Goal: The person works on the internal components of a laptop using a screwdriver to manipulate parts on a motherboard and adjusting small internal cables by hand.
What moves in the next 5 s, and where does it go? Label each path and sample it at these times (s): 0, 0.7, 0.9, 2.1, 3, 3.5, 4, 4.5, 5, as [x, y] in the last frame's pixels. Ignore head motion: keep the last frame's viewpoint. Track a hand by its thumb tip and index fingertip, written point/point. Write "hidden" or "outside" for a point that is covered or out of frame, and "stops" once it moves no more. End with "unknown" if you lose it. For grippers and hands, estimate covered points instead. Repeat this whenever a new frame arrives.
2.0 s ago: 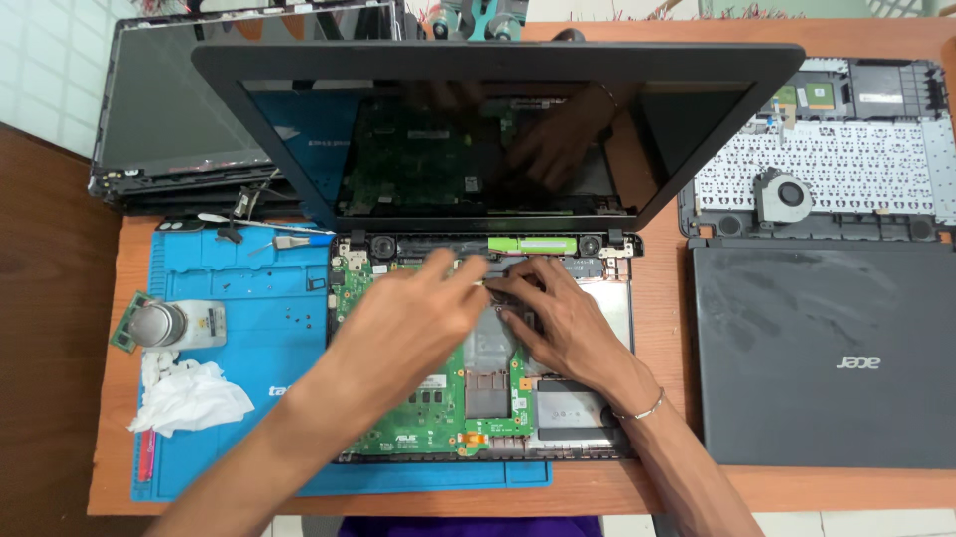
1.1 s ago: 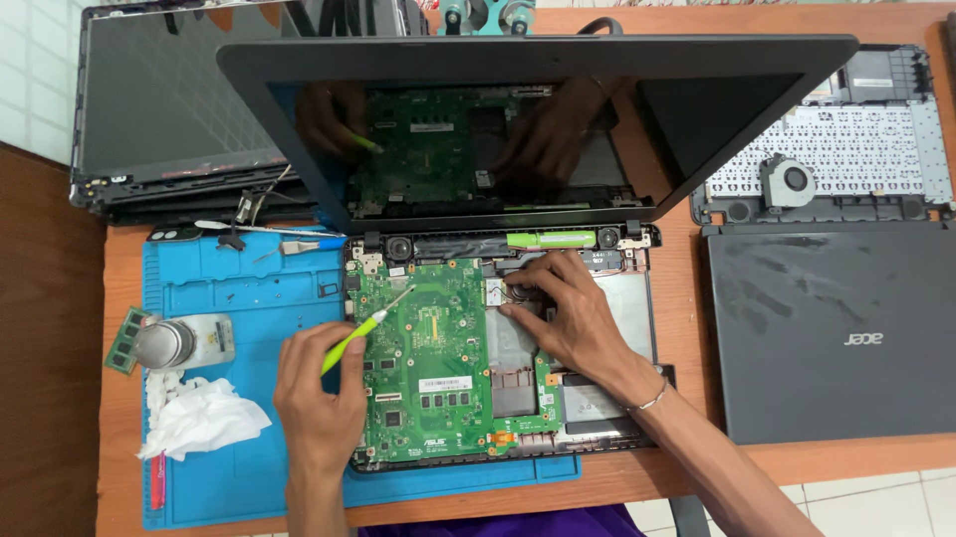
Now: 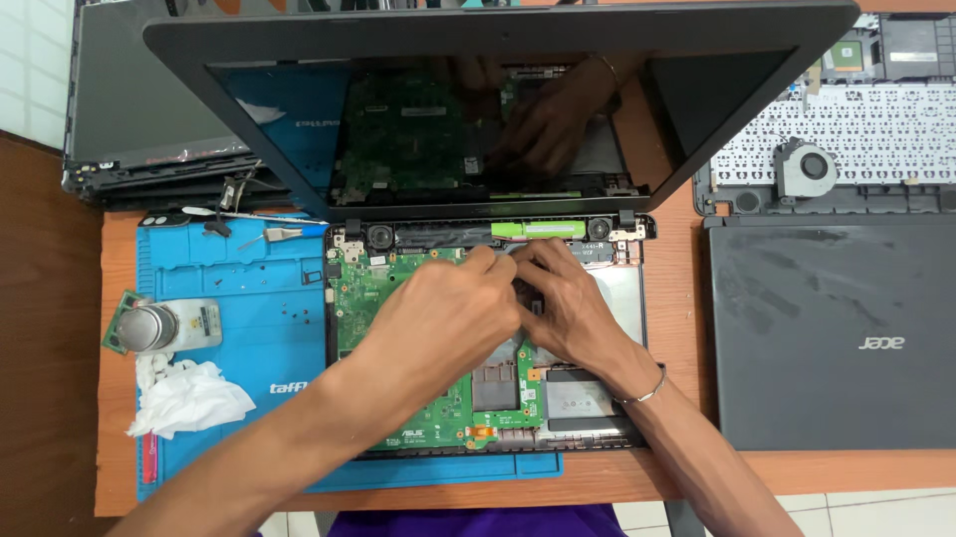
left hand: [465, 319]/[466, 315] [479, 306]/[479, 303] [500, 299]/[502, 277] [481, 302]/[480, 285] [446, 313]/[468, 284] [450, 299]/[469, 270] [476, 294]/[484, 273] [453, 305]/[463, 285] [453, 306]/[461, 293]

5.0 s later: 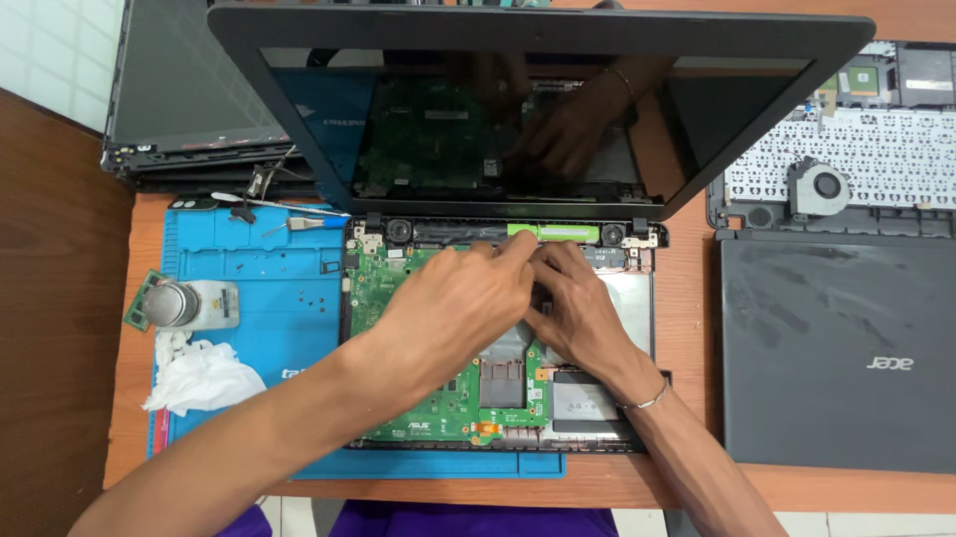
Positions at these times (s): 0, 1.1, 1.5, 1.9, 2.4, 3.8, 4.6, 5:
lime-green screwdriver: hidden [407, 285] [400, 296] [402, 299] [445, 302] [478, 287] [473, 287] [462, 288]
left hand: [471, 297]/[480, 285] [411, 289]/[401, 284] [401, 300]/[394, 294] [401, 300]/[395, 297] [442, 311]/[427, 307] [475, 300]/[451, 301] [472, 298]/[446, 299] [459, 299]/[435, 300]

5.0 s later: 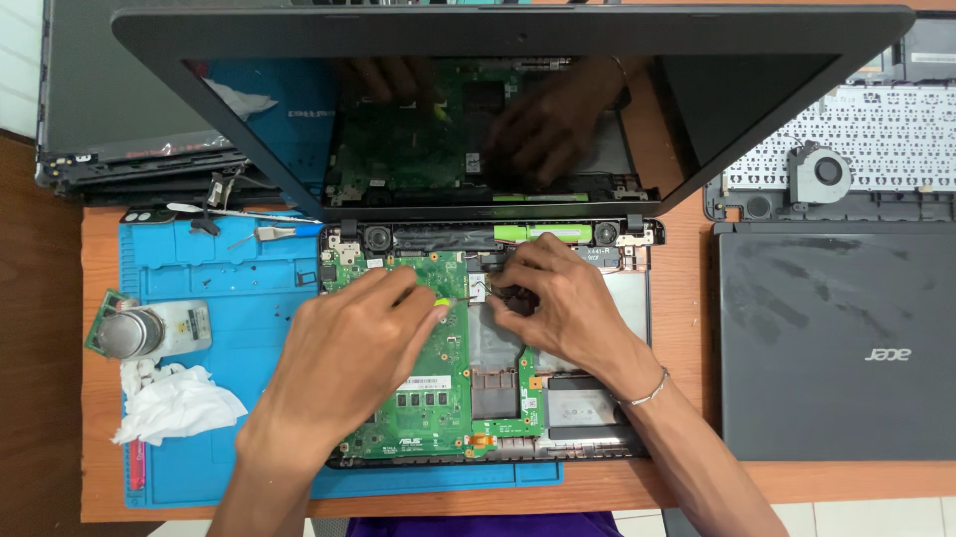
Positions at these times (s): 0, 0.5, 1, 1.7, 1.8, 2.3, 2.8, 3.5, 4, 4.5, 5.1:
lime-green screwdriver: [442, 303] [456, 305] [458, 303] [463, 303] hidden hidden hidden hidden hidden hidden hidden
left hand: [439, 316]/[413, 317] [455, 318]/[427, 320] [455, 314]/[430, 318] [454, 314]/[437, 318] [449, 314]/[439, 315] [452, 324]/[463, 303] [459, 306]/[460, 293] [440, 309]/[464, 278] [457, 315]/[473, 291] [454, 299]/[461, 285] [458, 300]/[462, 289]
right hand: [496, 305]/[498, 283] [498, 302]/[496, 284] [498, 304]/[494, 282] [498, 303]/[494, 284] [498, 305]/[494, 283] [509, 309]/[503, 286] [517, 318]/[505, 283] [505, 306]/[506, 277] stops

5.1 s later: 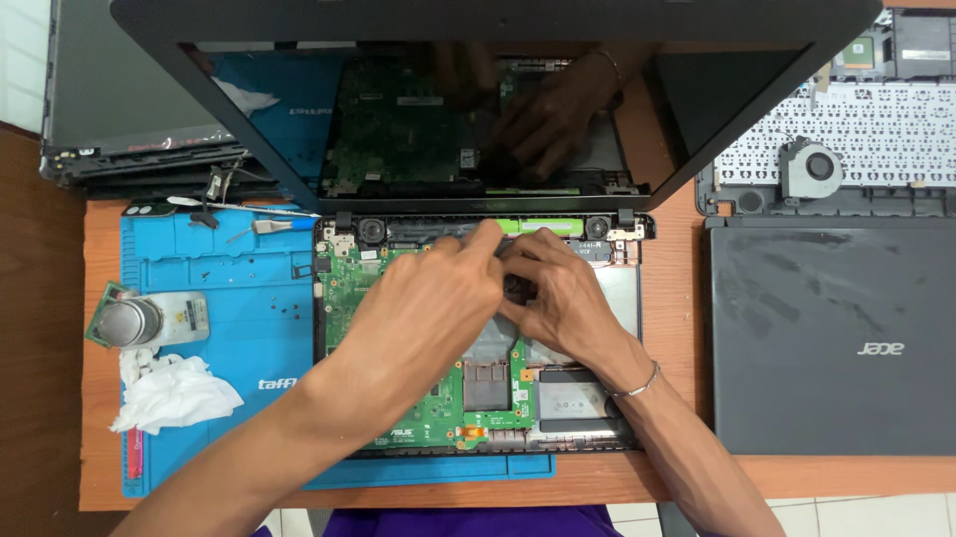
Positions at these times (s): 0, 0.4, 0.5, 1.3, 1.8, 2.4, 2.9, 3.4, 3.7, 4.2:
left hand: [452, 293]/[456, 283] [443, 296]/[447, 283] [442, 298]/[446, 283] [418, 308]/[435, 285] [423, 299]/[435, 276] [425, 299]/[437, 279] stops

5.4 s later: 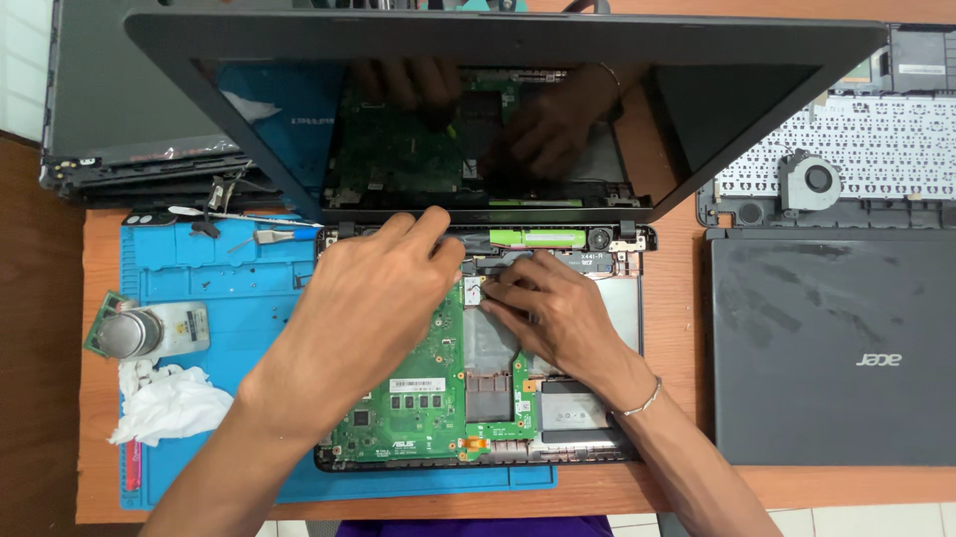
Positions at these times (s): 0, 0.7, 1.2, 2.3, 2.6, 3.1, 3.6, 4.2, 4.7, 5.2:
left hand: [416, 281]/[426, 267] [439, 284]/[450, 265] [455, 293]/[474, 268] [441, 286]/[443, 269] [453, 286]/[464, 262] [448, 280]/[459, 256] [449, 285]/[465, 259] [472, 292]/[476, 272] [468, 294]/[479, 275] [454, 293]/[462, 270]
right hand: [489, 309]/[486, 289] [500, 315]/[493, 303] [502, 320]/[509, 317] [505, 323]/[508, 317] [502, 325]/[507, 317] [502, 314]/[502, 301] [501, 308]/[510, 295] [504, 306]/[518, 270] [505, 305]/[510, 273] [508, 308]/[514, 280]

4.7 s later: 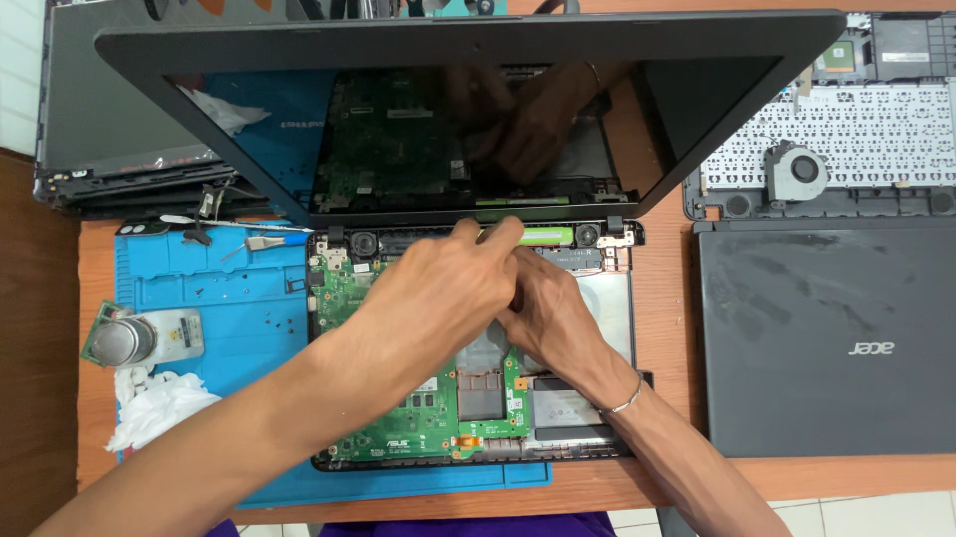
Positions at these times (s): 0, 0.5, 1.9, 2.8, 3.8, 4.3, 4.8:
lime-green screwdriver: hidden hidden hidden hidden [380, 281] [387, 308] [441, 343]
left hand: [452, 296]/[462, 277] [439, 295]/[446, 272] [463, 298]/[462, 288] [437, 293]/[451, 259] [369, 289]/[353, 281] [378, 313]/[370, 305] [428, 346]/[425, 343]
right hand: [492, 306]/[496, 274] [497, 309]/[502, 281] [489, 311]/[495, 285] [480, 307]/[498, 281] [474, 310]/[478, 283] stops

